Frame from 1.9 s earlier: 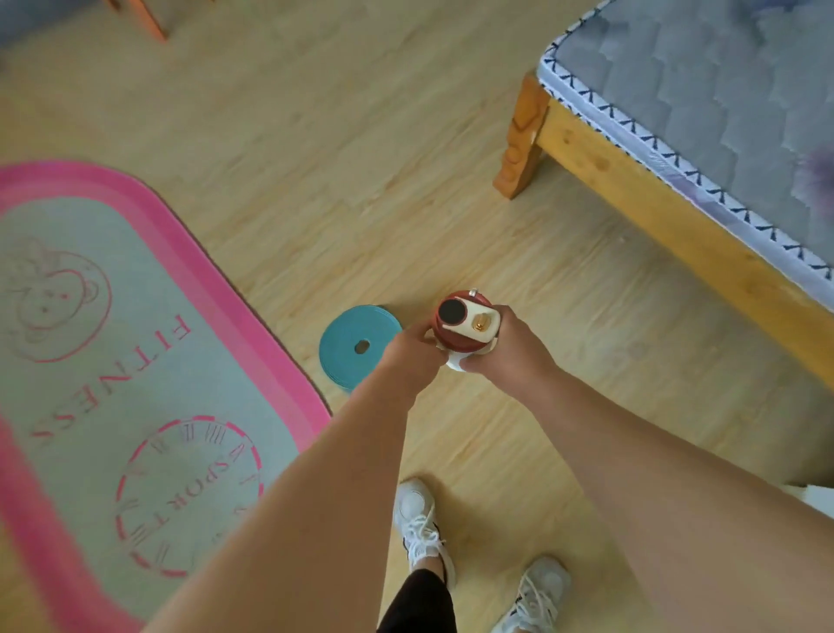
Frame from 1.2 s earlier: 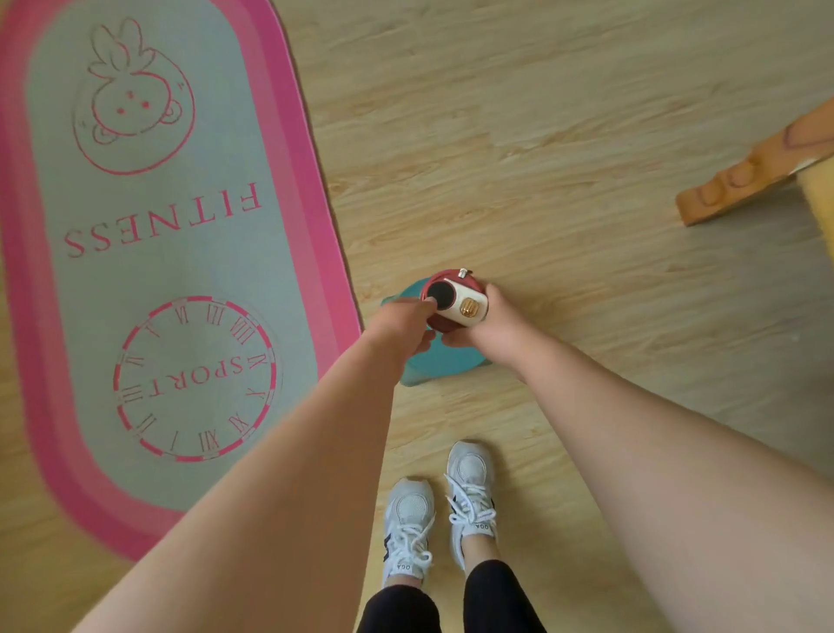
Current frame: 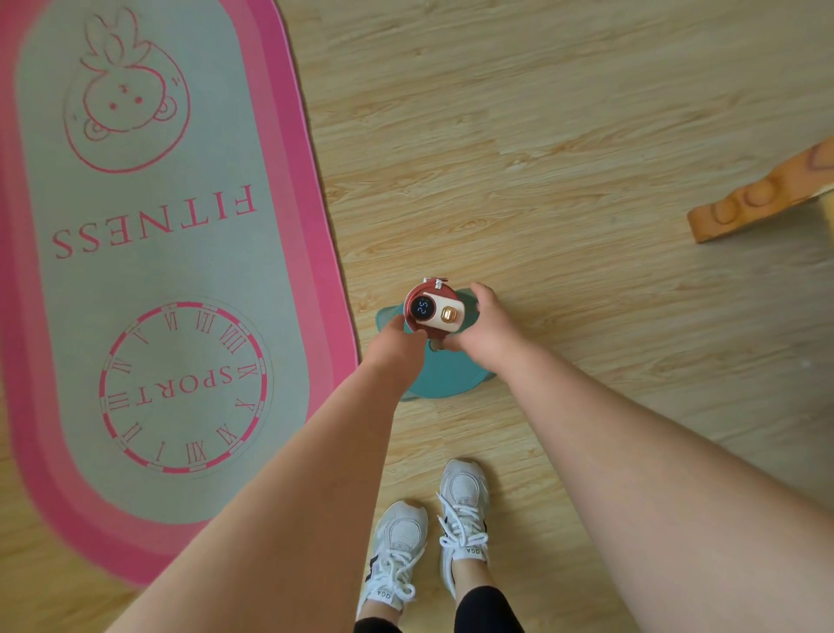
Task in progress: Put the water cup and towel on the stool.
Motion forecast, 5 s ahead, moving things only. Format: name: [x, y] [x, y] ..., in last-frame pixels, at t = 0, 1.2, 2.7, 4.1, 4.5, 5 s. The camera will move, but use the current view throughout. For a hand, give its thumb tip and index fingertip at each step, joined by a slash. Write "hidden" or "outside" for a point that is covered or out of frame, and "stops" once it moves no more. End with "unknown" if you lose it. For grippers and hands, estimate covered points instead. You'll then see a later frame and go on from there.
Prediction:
left hand: [419, 333]/[409, 315] outside outside outside outside [650, 594]/outside
right hand: [441, 345]/[472, 284] outside outside outside outside outside

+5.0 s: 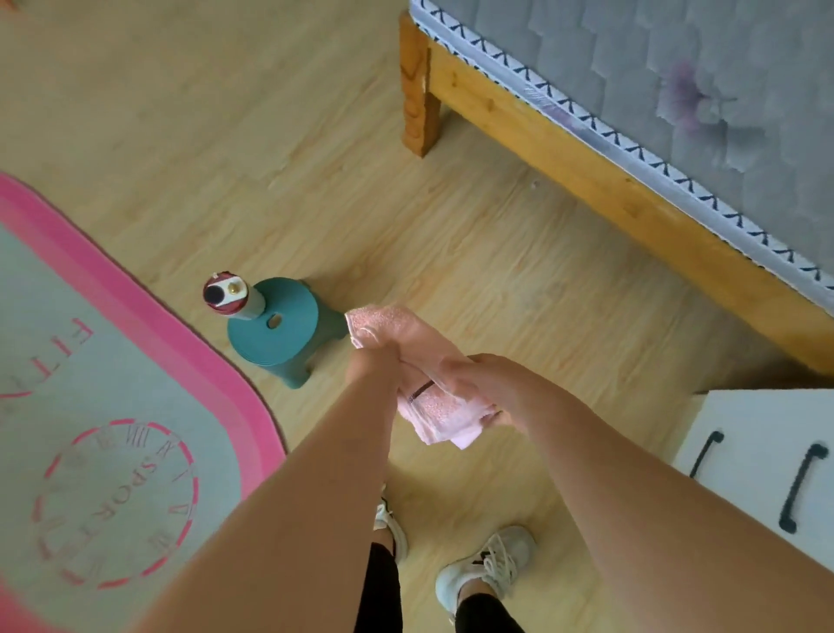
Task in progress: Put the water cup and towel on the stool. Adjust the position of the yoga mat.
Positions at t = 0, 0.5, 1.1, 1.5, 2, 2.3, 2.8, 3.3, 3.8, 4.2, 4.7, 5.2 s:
pink towel: [420, 375] [307, 364] [297, 350] [299, 335] [295, 328] [294, 327] [295, 318] stops
left hand: [387, 340]/[392, 360] [252, 343]/[255, 368] [253, 354]/[241, 374] [259, 357]/[251, 354] [255, 366]/[244, 367] [250, 379]/[243, 374] [214, 423]/[205, 407] [146, 569]/[135, 538] outside outside outside/[178, 610] [228, 600]/[228, 559]
right hand: [439, 371]/[451, 382] [296, 334]/[335, 338] [286, 321]/[306, 301] [290, 315]/[299, 290] [290, 306]/[293, 285] [297, 315]/[294, 283] [265, 364]/[263, 339] [216, 469]/[207, 440] [141, 583]/[133, 543] outside/[127, 605] [229, 577]/[217, 563] [268, 547]/[241, 534]

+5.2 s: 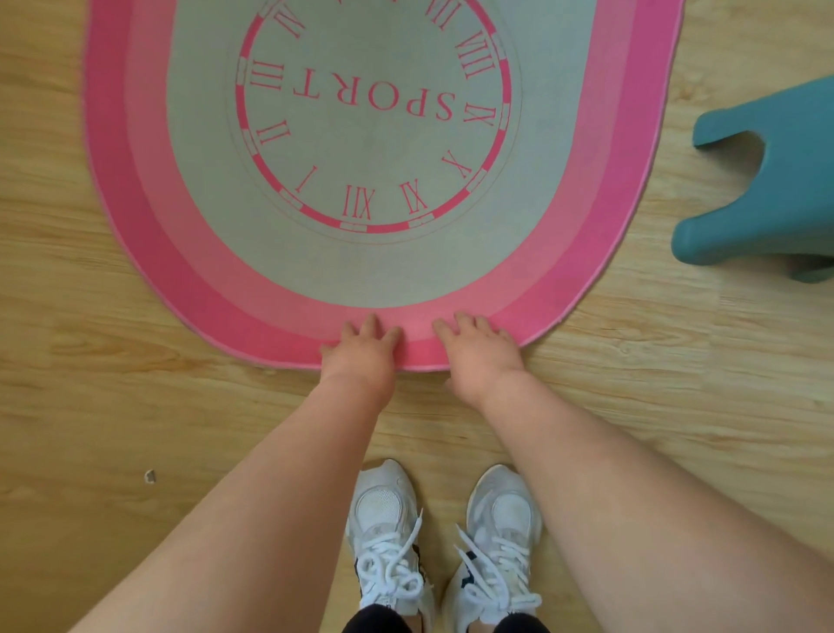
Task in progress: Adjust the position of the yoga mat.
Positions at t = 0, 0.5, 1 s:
pink and grey yoga mat: [374, 144] [384, 137] [397, 156]
left hand: [365, 368]/[397, 321] [382, 375]/[416, 321] [393, 404]/[431, 354]
right hand: [459, 373]/[439, 316] [490, 354]/[452, 326] [506, 389]/[470, 357]

